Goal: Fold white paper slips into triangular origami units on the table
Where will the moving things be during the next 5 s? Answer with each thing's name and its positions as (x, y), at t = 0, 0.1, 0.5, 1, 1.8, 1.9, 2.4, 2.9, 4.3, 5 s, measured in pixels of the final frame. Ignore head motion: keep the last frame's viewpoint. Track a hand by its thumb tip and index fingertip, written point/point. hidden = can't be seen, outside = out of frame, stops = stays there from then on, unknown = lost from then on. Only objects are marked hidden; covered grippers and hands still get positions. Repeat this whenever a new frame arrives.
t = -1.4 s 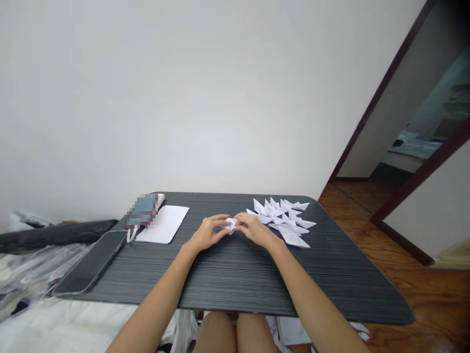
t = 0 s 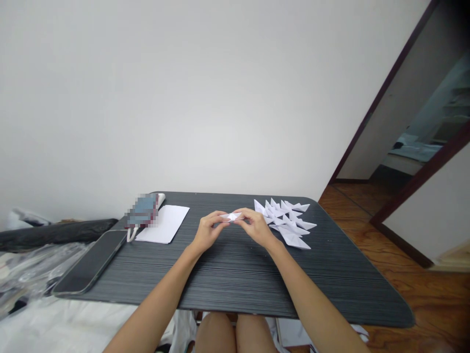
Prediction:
white folded paper boat: (232, 217) (233, 216) (231, 215) (232, 217) (232, 222) (233, 221) (233, 226) (232, 228) hidden (269, 242)
white paper slip: (164, 224) (164, 224) (164, 224) (164, 224) (164, 224) (164, 224) (164, 224) (164, 224) (167, 220) (229, 207)
left hand: (229, 223)/(232, 223) (230, 222)/(232, 222) (230, 220)/(228, 210) (230, 219)/(229, 224) (228, 218)/(225, 230) (231, 221)/(227, 231) (224, 215)/(229, 237) (227, 220)/(227, 238) (170, 224)/(170, 226) (222, 205)/(221, 206)
right hand: (236, 221)/(237, 223) (236, 220)/(237, 222) (236, 218)/(239, 220) (237, 217)/(243, 217) (236, 219)/(232, 219) (233, 225)/(231, 224) (240, 216)/(235, 232) (236, 219)/(234, 228) (247, 232)/(241, 231) (241, 200)/(235, 197)

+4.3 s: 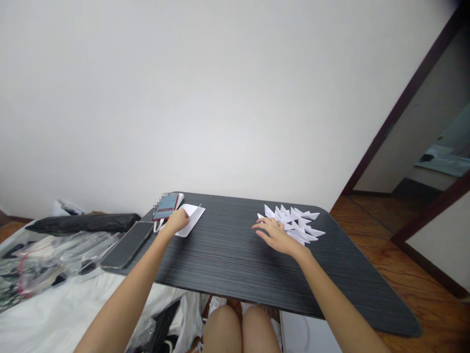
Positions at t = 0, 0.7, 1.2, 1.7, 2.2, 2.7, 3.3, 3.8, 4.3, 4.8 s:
white paper slip: (188, 216) (243, 208) (254, 208) (242, 211) (239, 213) (243, 219) (246, 225) (248, 225) (248, 225) (247, 221)
left hand: (190, 220)/(190, 221) (236, 206)/(235, 207) (239, 210)/(239, 211) (233, 205)/(235, 209) (235, 207)/(235, 208) (240, 212)/(242, 212) (244, 214)/(246, 213) (244, 215)/(247, 216) (244, 215)/(246, 216) (242, 211)/(243, 213)
right hand: (258, 232)/(252, 231) (254, 203)/(248, 200) (262, 206)/(261, 200) (253, 220)/(243, 205) (249, 228)/(238, 210) (256, 207)/(253, 200) (254, 213)/(253, 214) (254, 213)/(255, 215) (254, 212)/(255, 213) (252, 213)/(251, 216)

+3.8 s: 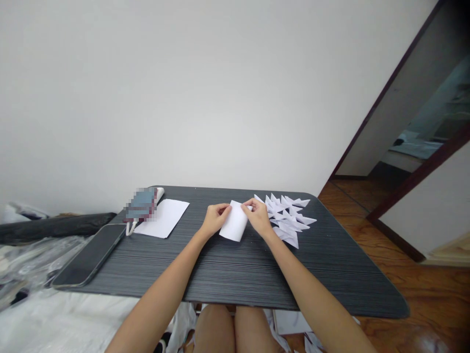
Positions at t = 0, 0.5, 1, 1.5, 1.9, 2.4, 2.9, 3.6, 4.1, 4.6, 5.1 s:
white paper slip: (235, 221) (235, 221) (234, 216) (230, 209) (224, 202) (234, 219) (233, 221) (237, 213) stops
left hand: (231, 208)/(234, 209) (231, 208)/(234, 210) (228, 204)/(231, 206) (221, 200)/(223, 200) (212, 195)/(215, 195) (234, 210)/(239, 213) (223, 206)/(226, 200) (228, 203)/(231, 207) (232, 206)/(238, 211) stops
right hand: (242, 205)/(243, 208) (242, 205)/(243, 206) (240, 206)/(239, 210) (235, 213)/(236, 217) (235, 209)/(236, 214) (239, 211)/(236, 217) (248, 208)/(243, 213) (240, 208)/(234, 202) (244, 211)/(235, 204) (245, 211)/(234, 205) (255, 204)/(242, 195)

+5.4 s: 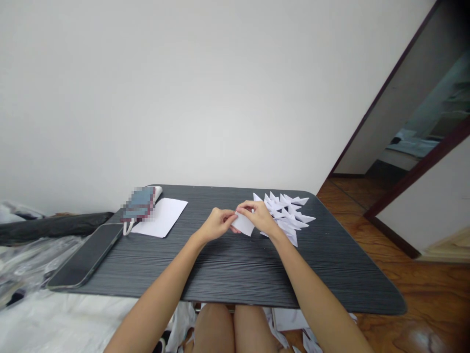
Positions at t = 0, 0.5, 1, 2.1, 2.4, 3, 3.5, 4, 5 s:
white paper slip: (243, 223) (240, 215) (236, 212) (238, 212) (239, 209) (238, 204) (241, 207) stops
left hand: (240, 217)/(242, 224) (236, 211)/(238, 215) (232, 207)/(232, 213) (231, 209)/(235, 201) (228, 206)/(230, 205) (228, 208)/(234, 205) (232, 208)/(231, 206) (235, 209)/(235, 198) (230, 208)/(237, 203)
right hand: (238, 210)/(235, 213) (242, 206)/(242, 213) (237, 206)/(237, 210) (242, 202)/(240, 212) (241, 209)/(238, 200) (240, 205)/(240, 205) (243, 205)/(247, 205) (242, 207)/(248, 207) (244, 208)/(241, 205)

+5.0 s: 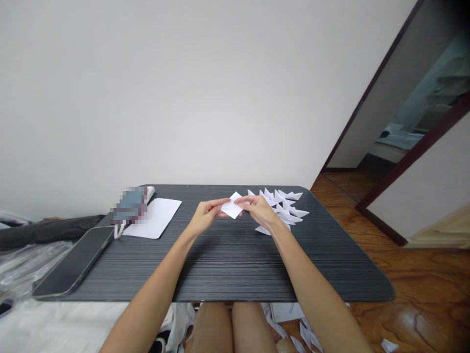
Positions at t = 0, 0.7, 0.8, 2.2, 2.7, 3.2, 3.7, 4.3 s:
white paper slip: (233, 206) (232, 210) (234, 210) (234, 215) (231, 216) (227, 209) (228, 209) (223, 217)
left hand: (224, 206)/(231, 200) (223, 204)/(225, 216) (219, 199)/(225, 214) (227, 211)/(229, 216) (223, 206)/(228, 210) (220, 203)/(224, 195) (223, 204)/(225, 201) (222, 209)/(218, 208)
right hand: (238, 205)/(235, 203) (235, 209)/(229, 212) (236, 208)/(228, 205) (232, 211)/(229, 213) (231, 207)/(231, 217) (232, 205)/(228, 204) (229, 207)/(226, 202) (229, 215)/(229, 210)

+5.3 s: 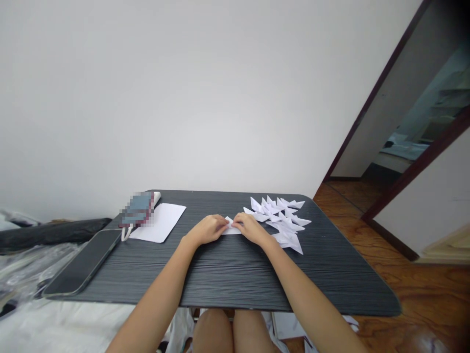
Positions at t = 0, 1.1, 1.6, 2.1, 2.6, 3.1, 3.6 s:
left hand: (229, 228)/(231, 229) (225, 223)/(228, 225) (217, 223)/(220, 222) (219, 222)/(218, 222) (219, 226)/(222, 227) (220, 224)/(223, 225) (216, 224)/(224, 224)

